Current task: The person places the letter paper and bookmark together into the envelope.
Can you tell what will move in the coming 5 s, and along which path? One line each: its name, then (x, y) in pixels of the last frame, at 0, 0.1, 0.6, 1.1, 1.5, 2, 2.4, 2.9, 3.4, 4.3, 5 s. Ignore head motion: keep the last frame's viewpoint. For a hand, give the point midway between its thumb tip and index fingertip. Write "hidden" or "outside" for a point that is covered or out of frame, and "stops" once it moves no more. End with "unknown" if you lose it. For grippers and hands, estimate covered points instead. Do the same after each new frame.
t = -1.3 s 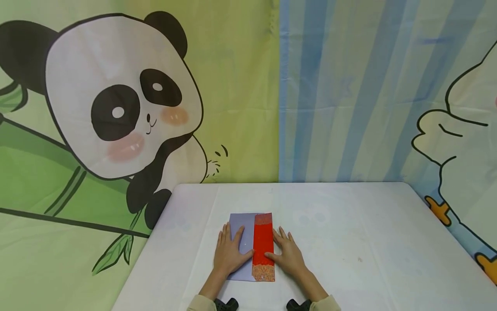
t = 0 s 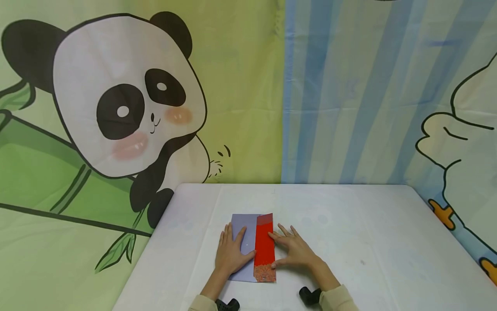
right hand: (269, 251) (269, 253) (266, 253) (264, 254) (264, 255) (262, 255) (259, 254) (256, 254) unknown

